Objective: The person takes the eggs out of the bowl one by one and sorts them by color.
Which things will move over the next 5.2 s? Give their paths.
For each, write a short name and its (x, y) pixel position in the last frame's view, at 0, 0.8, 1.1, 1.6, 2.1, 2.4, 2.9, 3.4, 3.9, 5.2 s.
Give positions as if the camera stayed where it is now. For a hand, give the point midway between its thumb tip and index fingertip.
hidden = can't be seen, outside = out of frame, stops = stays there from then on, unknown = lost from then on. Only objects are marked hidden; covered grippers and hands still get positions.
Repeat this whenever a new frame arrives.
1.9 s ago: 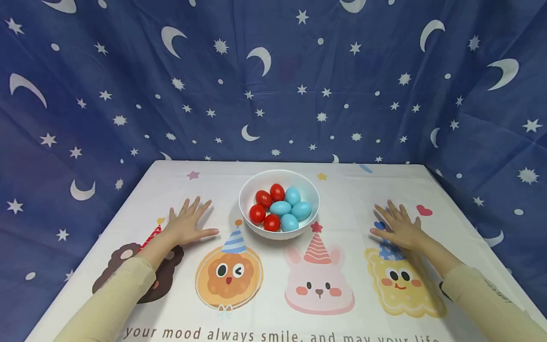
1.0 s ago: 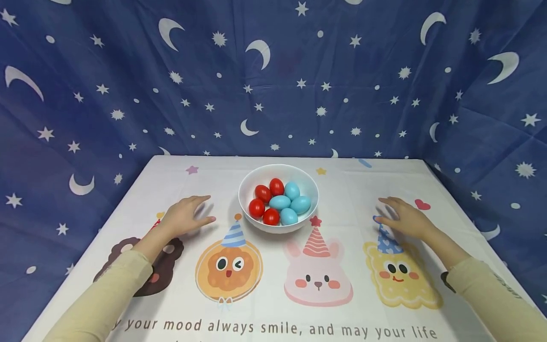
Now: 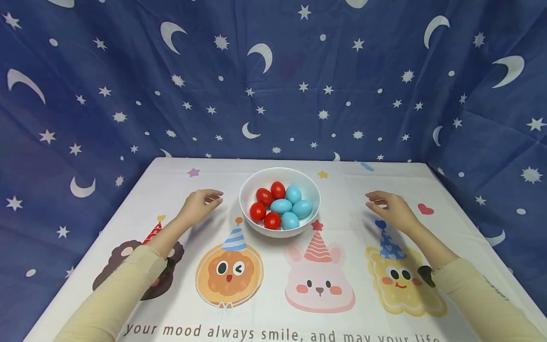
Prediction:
left hand: (221, 196) (231, 187) (234, 184) (243, 187) stops
right hand: (366, 200) (346, 188) (338, 186) (320, 183) (307, 185) (299, 186) (294, 195) (298, 205) (297, 213) (297, 202)

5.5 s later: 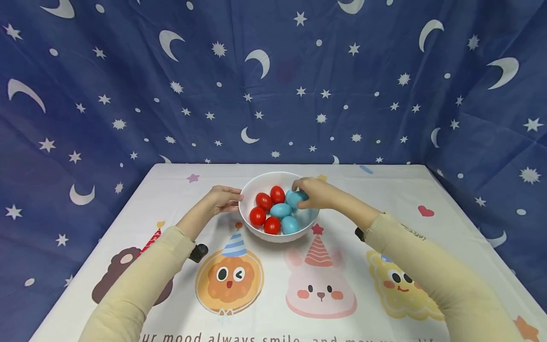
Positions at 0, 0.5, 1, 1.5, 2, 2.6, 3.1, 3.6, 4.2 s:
light blue egg: (297, 199) (314, 189) (328, 189) (329, 194) (326, 200) stops
right hand: (294, 199) (310, 188) (324, 185) (326, 189) (324, 196) (324, 199) (321, 196) (322, 194) (325, 187)

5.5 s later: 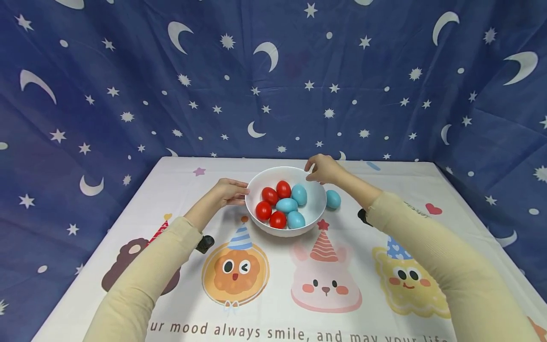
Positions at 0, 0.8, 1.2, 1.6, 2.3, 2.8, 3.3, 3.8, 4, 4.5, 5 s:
light blue egg: (299, 195) (299, 195) (299, 195) (298, 194) (297, 193) (297, 191) (300, 189) (305, 186) (309, 186) (322, 187) (337, 189)
right hand: (306, 176) (296, 187) (295, 189) (294, 190) (295, 192) (294, 189) (294, 187) (300, 183) (303, 184) (318, 184) (334, 185)

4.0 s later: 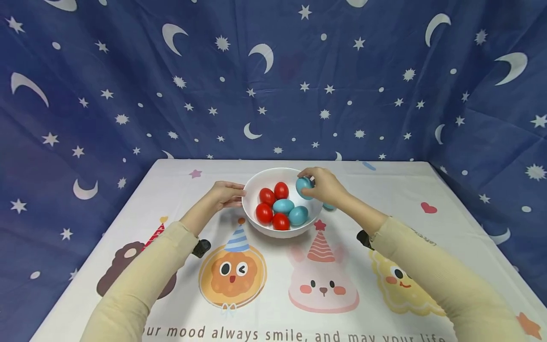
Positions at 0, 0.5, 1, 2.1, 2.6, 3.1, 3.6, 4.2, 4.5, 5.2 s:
light blue egg: (305, 187) (318, 188) (332, 189) (344, 195) (344, 199) stops
right hand: (299, 184) (314, 185) (330, 185) (341, 189) (340, 194) (339, 194) (340, 191) (340, 185) (338, 182) (327, 178)

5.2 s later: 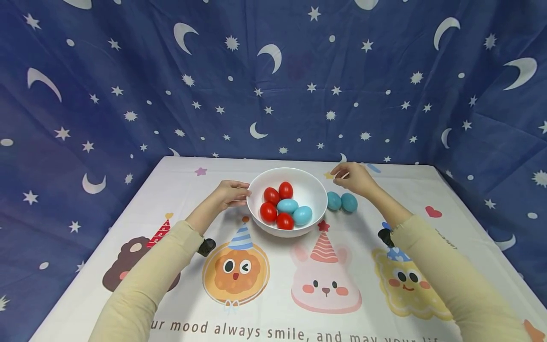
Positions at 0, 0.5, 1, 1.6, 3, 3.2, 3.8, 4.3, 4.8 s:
light blue egg: (303, 216) (303, 216) (303, 216) (303, 216) (302, 218) (302, 217) (304, 213) (304, 208) (308, 203)
right hand: (332, 178) (319, 187) (304, 196) (296, 208) (299, 217) (299, 217) (301, 212) (300, 209) (302, 204)

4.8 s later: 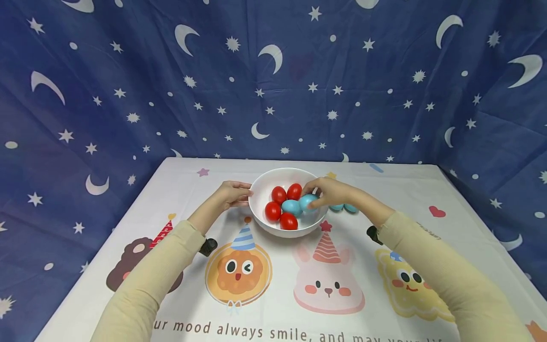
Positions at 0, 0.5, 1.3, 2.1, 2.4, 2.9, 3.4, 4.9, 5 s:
light blue egg: (309, 203) (314, 201) (329, 196) (354, 192) (361, 192) (369, 194) (369, 197) (368, 204) (368, 204)
right hand: (304, 204) (309, 200) (324, 193) (349, 189) (356, 188) (363, 188) (364, 191) (366, 197) (366, 197)

